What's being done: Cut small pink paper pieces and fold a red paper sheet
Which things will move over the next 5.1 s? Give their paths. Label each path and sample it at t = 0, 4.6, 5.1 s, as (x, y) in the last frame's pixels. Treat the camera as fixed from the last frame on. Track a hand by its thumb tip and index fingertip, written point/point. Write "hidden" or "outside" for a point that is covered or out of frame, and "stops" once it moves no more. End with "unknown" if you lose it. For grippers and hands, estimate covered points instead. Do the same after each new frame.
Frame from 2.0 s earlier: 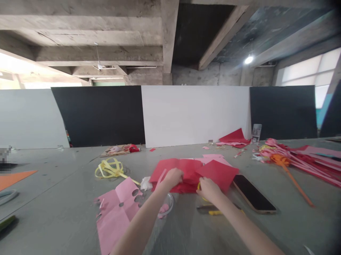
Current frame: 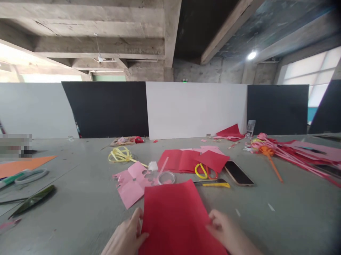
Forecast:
large red paper sheet: (175, 220) (187, 226) (188, 223)
right hand: (207, 225)/(211, 228) outside outside

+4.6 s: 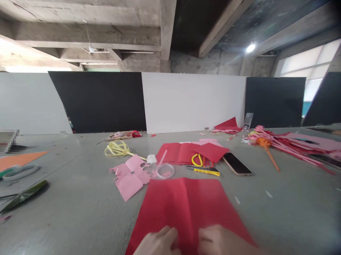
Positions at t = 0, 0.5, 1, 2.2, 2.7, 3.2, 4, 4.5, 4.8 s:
large red paper sheet: (186, 215) (188, 212) (187, 212) hidden (187, 194) stops
right hand: outside outside outside/(207, 254) unknown

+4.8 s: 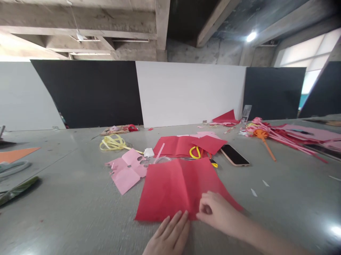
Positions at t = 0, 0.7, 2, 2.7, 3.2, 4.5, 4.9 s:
left hand: (185, 242)/(190, 223) (185, 244)/(195, 222) (175, 234)/(191, 217) (180, 233)/(190, 217) (182, 235)/(191, 218) (186, 236)/(192, 219) (181, 234)/(193, 219)

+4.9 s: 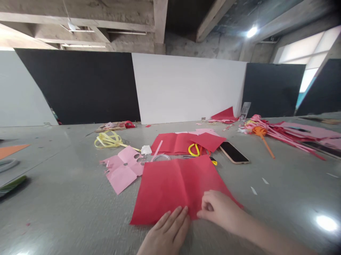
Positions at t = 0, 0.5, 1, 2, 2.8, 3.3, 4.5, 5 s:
left hand: (179, 234)/(191, 218) (176, 234)/(191, 217) (176, 237)/(192, 218) (173, 237)/(190, 218) (175, 234)/(191, 219) (175, 235)/(191, 219) (183, 234)/(199, 217) (184, 233)/(200, 217)
right hand: (201, 212)/(206, 215) (201, 210)/(206, 214) (200, 211)/(208, 214) (206, 213)/(214, 211) (222, 220)/(227, 212) (224, 214)/(229, 213) (222, 213)/(232, 202) (214, 214)/(217, 215)

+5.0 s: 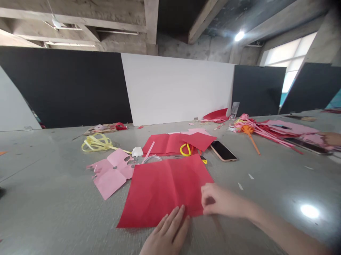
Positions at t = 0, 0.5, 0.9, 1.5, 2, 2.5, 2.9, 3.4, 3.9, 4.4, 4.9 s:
left hand: (175, 235)/(191, 217) (177, 235)/(190, 218) (178, 240)/(192, 218) (191, 240)/(195, 218) (191, 237)/(194, 218) (190, 235)/(195, 214) (190, 235)/(196, 216) (190, 236)/(195, 217) (189, 234)/(195, 217) (191, 236)/(195, 217) (192, 239)/(196, 220)
right hand: (204, 213)/(207, 214) (205, 213)/(208, 214) (205, 213)/(213, 206) (198, 207)/(195, 190) (206, 229)/(190, 211) (204, 240)/(194, 208) (211, 246)/(197, 210) (219, 241)/(208, 209) (222, 232)/(212, 205) (202, 214)/(188, 195) (187, 229)/(176, 201)

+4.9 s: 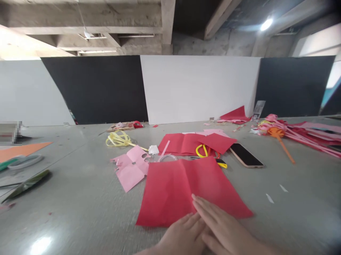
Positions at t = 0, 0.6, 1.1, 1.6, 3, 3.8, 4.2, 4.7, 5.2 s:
left hand: (209, 244)/(213, 225) (173, 222)/(177, 226) (168, 221)/(169, 227) (166, 221)/(167, 225) (159, 217)/(155, 211) (180, 243)/(192, 225) (177, 241)/(190, 225) (171, 240)/(189, 222) unknown
right hand: (205, 233)/(193, 202) (203, 236)/(193, 217) (203, 215)/(198, 217) (204, 216)/(197, 208) (202, 222)/(188, 221) (199, 221)/(189, 223) (197, 221)/(188, 221) (197, 221)/(187, 220) (197, 221)/(187, 219)

